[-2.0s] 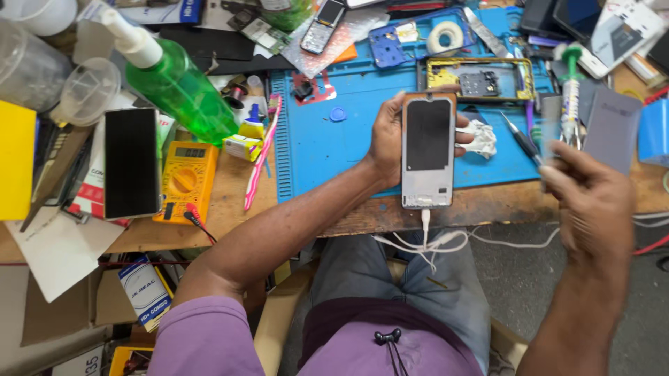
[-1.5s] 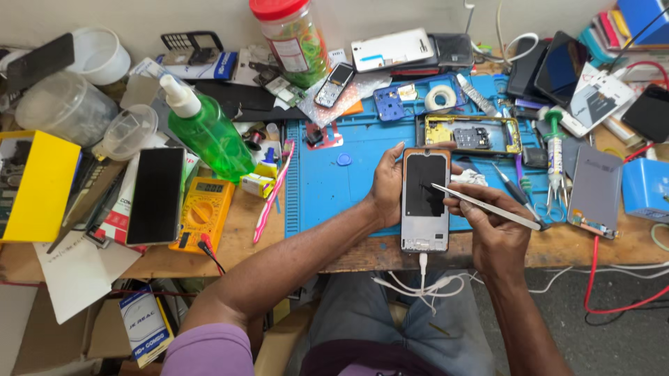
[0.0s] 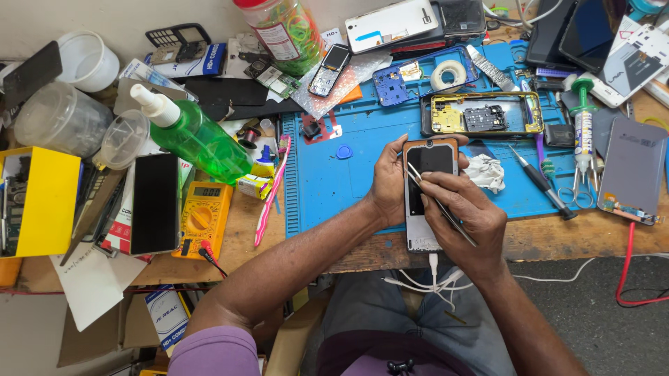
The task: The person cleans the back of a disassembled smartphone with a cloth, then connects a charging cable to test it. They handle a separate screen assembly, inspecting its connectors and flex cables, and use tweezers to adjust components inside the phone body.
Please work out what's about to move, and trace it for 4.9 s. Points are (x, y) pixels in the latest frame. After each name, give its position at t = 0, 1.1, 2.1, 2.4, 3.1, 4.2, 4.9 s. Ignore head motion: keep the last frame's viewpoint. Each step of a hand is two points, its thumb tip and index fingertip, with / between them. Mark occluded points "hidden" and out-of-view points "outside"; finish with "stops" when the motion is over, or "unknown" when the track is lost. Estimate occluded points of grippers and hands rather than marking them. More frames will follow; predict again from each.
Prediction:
metal tweezers: (442, 206) (448, 185) (476, 181) (472, 197) (465, 187) (474, 181) (472, 184)
left hand: (407, 135)/(460, 141) (416, 139)/(459, 148) (398, 137)/(453, 145) (394, 134)/(448, 141) (395, 136)/(447, 147) stops
right hand: (423, 197)/(422, 183) (427, 173)/(428, 155) (458, 170)/(461, 153) (457, 185)/(457, 169) (450, 175)/(451, 160) stops

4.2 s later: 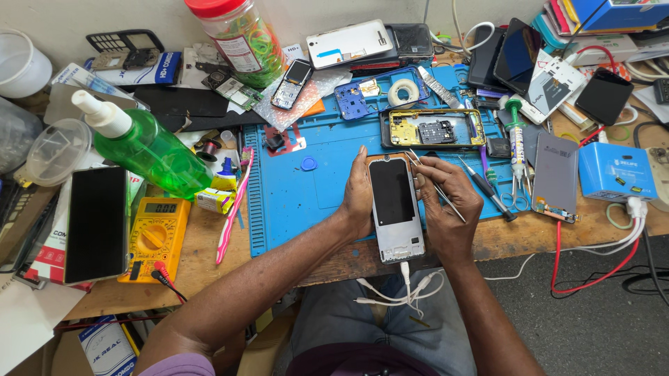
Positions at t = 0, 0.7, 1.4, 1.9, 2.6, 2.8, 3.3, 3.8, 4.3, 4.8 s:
metal tweezers: (436, 187) (434, 189) (429, 198) (428, 193) (427, 196) (426, 194) (424, 204) (422, 203) (423, 194) (495, 173)
left hand: (362, 148)/(411, 161) (364, 148)/(410, 156) (362, 150)/(408, 158) (365, 150)/(406, 157) (362, 147)/(408, 156) (361, 146)/(407, 155) (360, 147)/(405, 155) (360, 148)/(404, 155) (363, 149)/(406, 155) (341, 141)/(399, 150)
right hand: (418, 179)/(417, 165) (416, 178)/(417, 164) (416, 187)/(415, 173) (414, 181)/(414, 167) (413, 183)/(413, 170) (410, 182)/(412, 168) (412, 189)/(411, 176) (411, 188)/(410, 175) (407, 181)/(409, 166) (454, 176)/(472, 187)

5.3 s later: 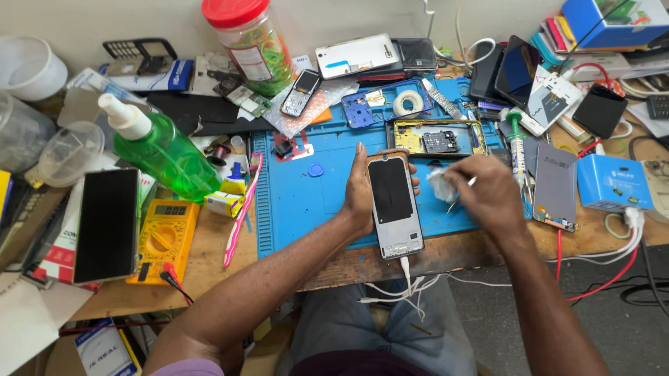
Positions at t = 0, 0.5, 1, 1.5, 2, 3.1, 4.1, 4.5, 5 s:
metal tweezers: (462, 193) (471, 179) stops
crumpled white cloth: (442, 185) (396, 153) (406, 166) (431, 130) (397, 156) (403, 153) (406, 152) (410, 159) (406, 161)
left hand: (357, 143)/(406, 155) (357, 146)/(410, 167) (364, 151)/(398, 154) (361, 148)/(407, 165) (360, 148)/(408, 163) (362, 151)/(384, 152) (401, 172)/(409, 158) stops
right hand: (445, 175)/(447, 168) (405, 151)/(409, 148) (412, 171)/(418, 176) (439, 120)/(435, 119) (408, 153)/(409, 149) (410, 156)/(416, 157) (413, 157)/(419, 158) (416, 165)/(423, 170) (415, 160)/(422, 163)

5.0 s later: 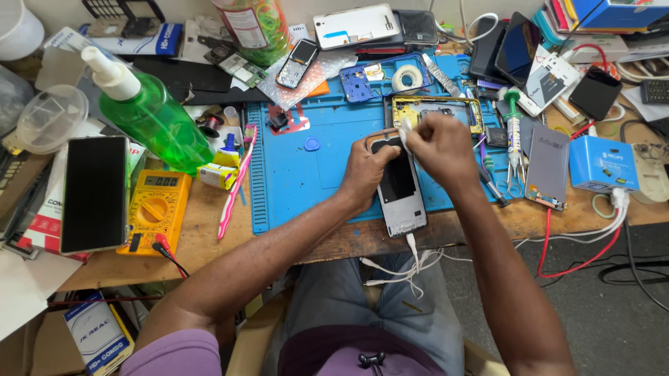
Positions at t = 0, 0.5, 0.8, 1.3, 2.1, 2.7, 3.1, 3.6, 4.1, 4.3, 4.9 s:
disassembled smartphone with grey and black panel: (397, 183) (391, 176) (392, 175) (408, 146) (403, 139) (399, 139) (402, 142) (397, 132) (398, 136) (402, 125) (405, 134)
crumpled white cloth: (406, 133) (421, 206) (425, 203) (436, 176) (457, 200) (387, 203) (392, 178) (386, 158) (383, 169) (387, 146) (389, 132)
left hand: (395, 149)/(403, 138) (391, 143)/(399, 132) (392, 142)/(399, 132) (416, 160)/(416, 154) (409, 151)/(412, 146) (364, 126)/(421, 134) (368, 123)/(426, 136) (373, 129)/(416, 131) (370, 126)/(417, 129) (371, 128)/(417, 131) (374, 129)/(411, 125)
right hand: (411, 137)/(418, 140) (423, 199)/(430, 199) (423, 195)/(427, 198) (437, 169)/(439, 169) (460, 193)/(459, 189) (397, 221)/(387, 203) (363, 215)/(383, 167) (357, 207)/(380, 151) (356, 221)/(377, 162) (362, 190)/(377, 137) (361, 177)/(378, 123)

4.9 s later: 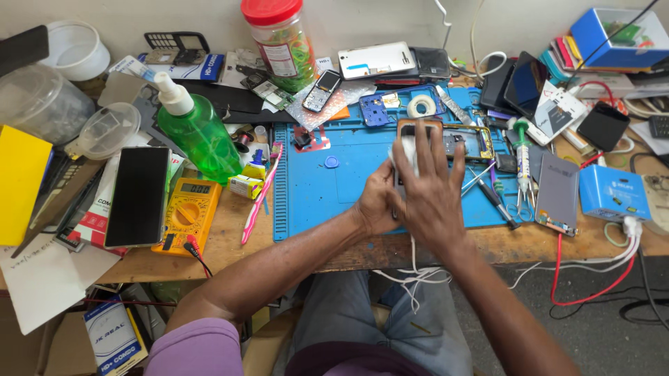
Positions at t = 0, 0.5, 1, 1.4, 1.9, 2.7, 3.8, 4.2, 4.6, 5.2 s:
disassembled smartphone with grey and black panel: (420, 157) (411, 158) (411, 154) (407, 150) (406, 149) (404, 159) stops
metal tweezers: (477, 178) (477, 178) (477, 178) (477, 178) (477, 178) (489, 196) (460, 188) (457, 188) (456, 186) (451, 190)
crumpled white cloth: (406, 154) (398, 187) (397, 209) (411, 202) (483, 192) (475, 191) stops
yellow phone midframe: (463, 143) (463, 143) (463, 143) (463, 143) (463, 143) (467, 161) (456, 157) stops
left hand: (392, 151)/(426, 149) (383, 142)/(429, 145) (367, 134)/(425, 139) (372, 133)/(426, 140) (373, 133)/(426, 135) (377, 141)/(422, 145) (375, 146)/(417, 155) (377, 148)/(420, 159) (379, 148)/(420, 159) (377, 149)/(415, 156)
right hand: (378, 193)/(396, 145) (370, 228)/(389, 177) (367, 241)/(387, 190) (422, 210)/(420, 197) (475, 188)/(488, 175) (493, 196)/(493, 183) (442, 202)/(458, 191) (441, 202)/(457, 191) (439, 200)/(453, 192) (436, 201)/(449, 194)

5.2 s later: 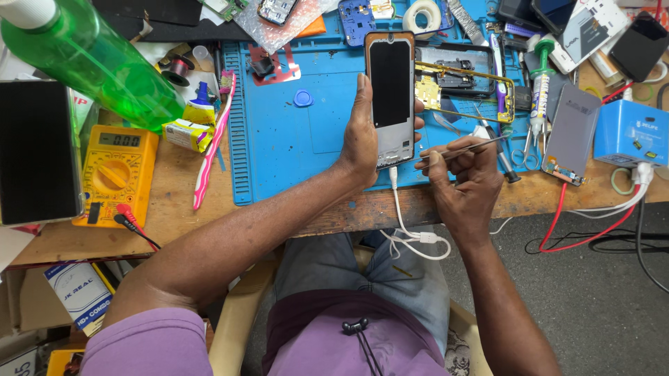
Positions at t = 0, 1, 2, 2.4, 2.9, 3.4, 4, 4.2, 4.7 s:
disassembled smartphone with grey and black panel: (392, 99) (389, 95) (390, 90) (384, 89) (389, 85) (393, 83) (397, 91) (400, 92) (404, 92)
metal tweezers: (462, 149) (435, 165) (425, 183) (458, 151) (431, 154) (436, 148) (429, 161) (428, 133) (436, 143)
white multi-head charging cable: (409, 235) (408, 234) (393, 239) stops
left hand: (363, 81)/(412, 92) (354, 79)/(413, 74) (349, 72)/(419, 72) (347, 75)/(415, 72) (346, 68)/(417, 72) (353, 66)/(424, 68) (360, 67)/(432, 76) (365, 69)/(436, 83) (362, 63)/(438, 80)
right hand: (433, 153)/(451, 144) (410, 164)/(426, 158) (401, 176)/(418, 170) (441, 143)/(458, 143) (406, 156)/(422, 147) (406, 151)/(423, 142) (403, 155)/(422, 144) (403, 136)/(421, 127) (406, 146)/(425, 137)

